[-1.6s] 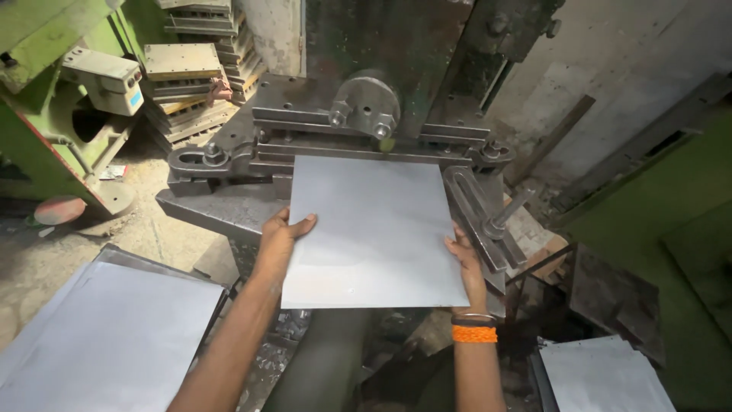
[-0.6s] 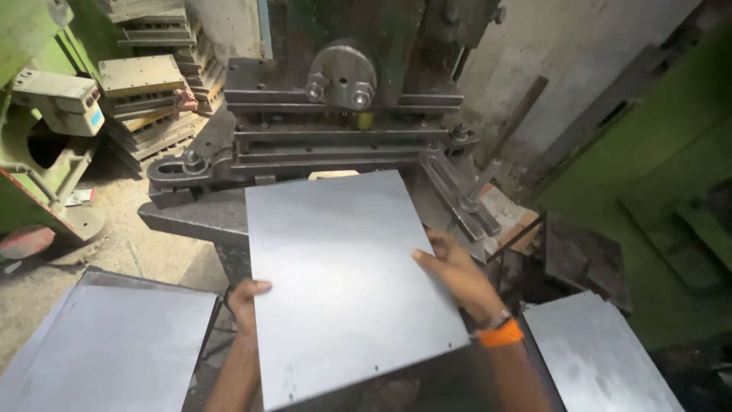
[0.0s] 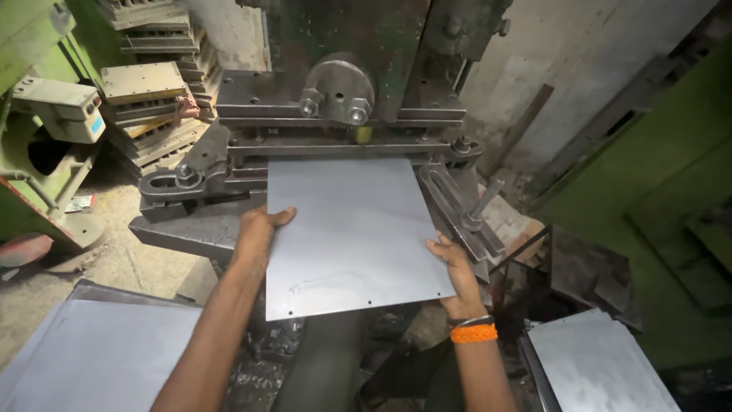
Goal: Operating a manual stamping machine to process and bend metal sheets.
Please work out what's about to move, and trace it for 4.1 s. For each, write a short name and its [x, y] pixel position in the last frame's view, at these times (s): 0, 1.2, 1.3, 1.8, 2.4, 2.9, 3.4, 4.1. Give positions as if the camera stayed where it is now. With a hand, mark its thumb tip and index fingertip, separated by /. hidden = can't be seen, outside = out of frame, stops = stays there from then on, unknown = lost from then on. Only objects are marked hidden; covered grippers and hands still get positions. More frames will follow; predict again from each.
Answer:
grey metal sheet: [352, 235] [350, 232] [350, 230] [343, 319] [342, 324] [339, 318] [324, 312] [290, 318]
left hand: [293, 213]/[285, 206] [287, 205]/[281, 200] [289, 204]/[284, 198] [261, 340]/[273, 323] [272, 383]/[276, 361] [267, 377]/[267, 351] [259, 374]/[261, 347] [240, 369]/[262, 351]
right hand: [430, 242]/[429, 231] [431, 239]/[433, 235] [429, 237]/[431, 233] [420, 335]/[420, 316] [411, 386]/[403, 369] [413, 376]/[408, 363] [423, 371]/[412, 378] outside

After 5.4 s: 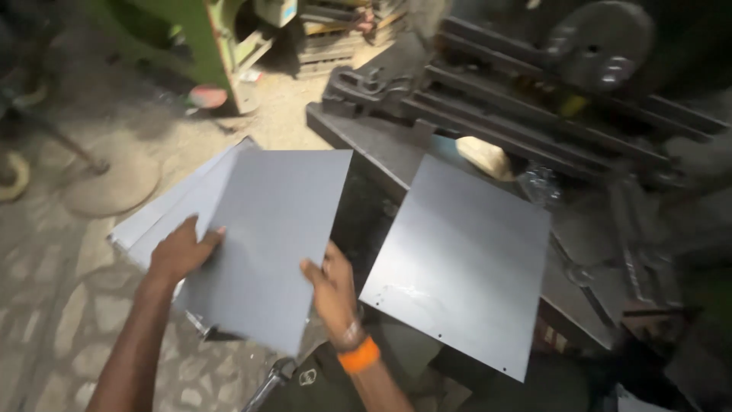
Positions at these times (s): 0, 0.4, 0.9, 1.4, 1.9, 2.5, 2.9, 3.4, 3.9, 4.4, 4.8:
grey metal sheet: [272, 243] [366, 292] [423, 314] [444, 295] [507, 220] [510, 206] [505, 207] [507, 205] [473, 231] [454, 266] [506, 206]
left hand: [217, 233]/[196, 218] [293, 279]/[282, 255] [368, 291]/[363, 269] [388, 277]/[383, 251] [456, 192]/[450, 174] [467, 174]/[460, 159] [466, 174]/[458, 160] [467, 171]/[458, 156] [376, 171]/[421, 198] [398, 179]/[412, 171] [447, 161]/[447, 160]
right hand: [302, 263]/[309, 237] [441, 345]/[464, 327] [500, 357]/[502, 383] [519, 341]/[529, 326] [593, 261]/[599, 243] [609, 240]/[599, 230] [602, 258]/[589, 249] [600, 247]/[593, 239] [562, 270]/[576, 247] [530, 252]/[582, 219] [612, 249]/[606, 235]

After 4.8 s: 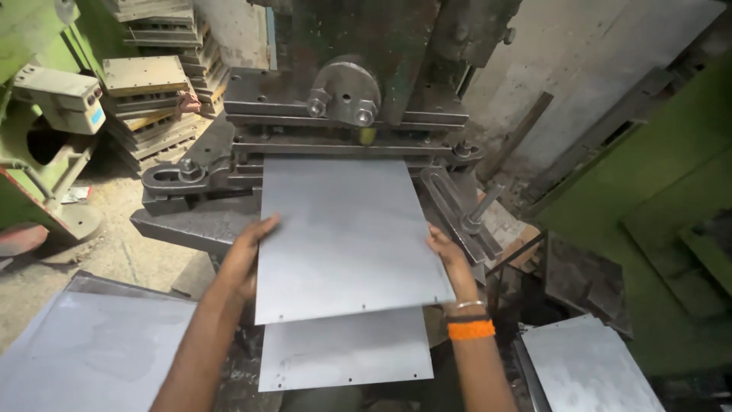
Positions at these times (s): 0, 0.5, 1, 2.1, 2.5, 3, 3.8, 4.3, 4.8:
grey metal sheet: [345, 350] [345, 350] [345, 350] [345, 350] outside outside hidden hidden hidden
grey metal sheet: [345, 237] [350, 234] [349, 234] [343, 281] [345, 285] [345, 280] [346, 288] stops
grey metal sheet: [103, 355] [103, 355] [103, 355] [103, 355] [103, 355] [103, 355] [103, 355] [78, 376] [82, 374]
left hand: [275, 222]/[281, 218] [296, 222]/[288, 208] [293, 224]/[285, 212] [288, 271]/[250, 242] [286, 349]/[278, 327] [274, 343]/[257, 305] [122, 343]/[128, 333] [133, 373]/[90, 374] [141, 342]/[109, 331]
right hand: [425, 240]/[423, 228] [437, 241]/[434, 232] [434, 239]/[430, 232] [430, 294]/[444, 280] [421, 337]/[415, 323] [414, 331]/[413, 313] outside [199, 407]/[211, 394] [202, 356]/[204, 353]

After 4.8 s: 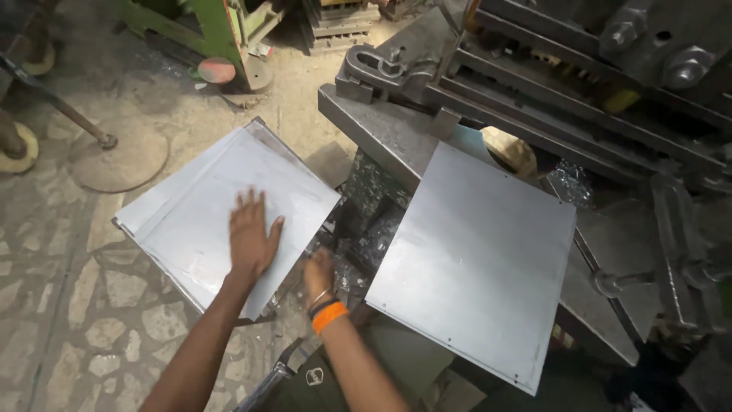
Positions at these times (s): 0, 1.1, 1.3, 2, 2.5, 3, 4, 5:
grey metal sheet: [234, 220] [240, 230] [243, 230] [244, 245] [249, 253] [254, 260] [253, 257] [255, 268]
left hand: [283, 218]/[263, 192] [346, 219]/[345, 204] [347, 200]/[348, 187] [320, 243]/[306, 214] [264, 226]/[231, 207] [263, 229]/[236, 211] [270, 236]/[238, 214] [254, 224]/[228, 204]
right hand: [317, 254]/[317, 250] [317, 254]/[320, 243] [320, 261]/[324, 258] [324, 262]/[337, 246] [328, 260]/[340, 244] [335, 249]/[337, 247] [334, 266]/[354, 254] [321, 266]/[329, 262]

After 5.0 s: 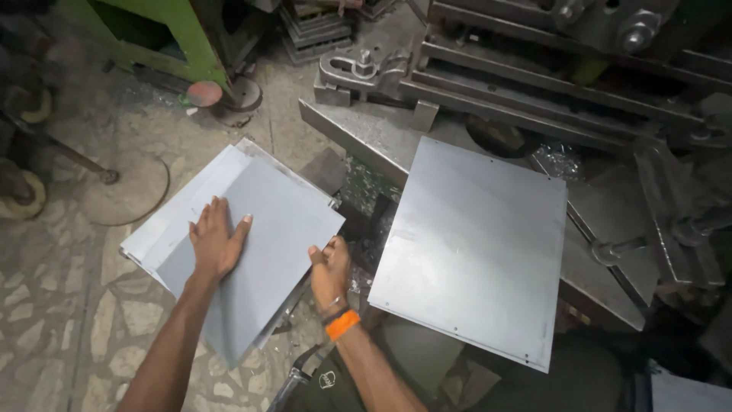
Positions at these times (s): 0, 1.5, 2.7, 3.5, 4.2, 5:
grey metal sheet: [252, 254] [445, 365] [449, 328] [440, 304] [432, 317] [429, 316]
left hand: [248, 217]/[224, 202] [357, 223]/[351, 212] [420, 201]/[402, 190] [425, 174]/[406, 186] [397, 161]/[379, 187] [368, 161]/[355, 183]
right hand: [313, 246]/[321, 242] outside/[632, 384] [641, 329]/[622, 312] [607, 277]/[597, 265] [609, 296]/[600, 281] [612, 299]/[596, 281]

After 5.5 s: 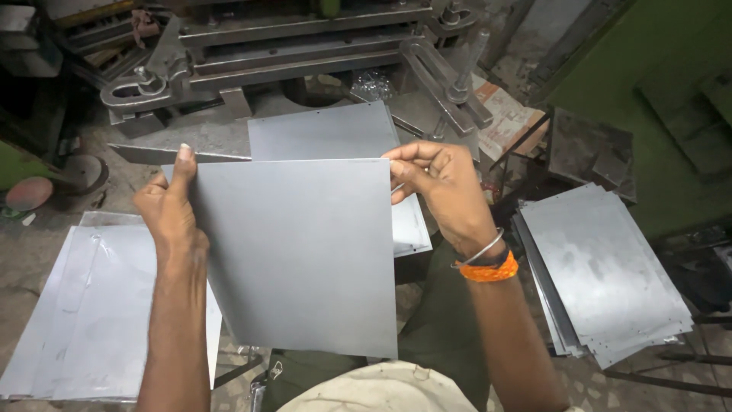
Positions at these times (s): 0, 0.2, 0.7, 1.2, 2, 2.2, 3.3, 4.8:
left hand: [183, 156]/[186, 181] [183, 156]/[187, 180] [187, 153]/[190, 180] [184, 148]/[188, 175] [184, 156]/[198, 173] [183, 158]/[195, 176] [217, 180]/[208, 171] [226, 199]/[225, 201]
right hand: [391, 163]/[383, 158] [391, 166]/[383, 161] [394, 165]/[388, 160] [392, 166]/[385, 158] [343, 174]/[335, 162] [344, 174]/[336, 163] [386, 172]/[386, 164] [345, 212]/[355, 177]

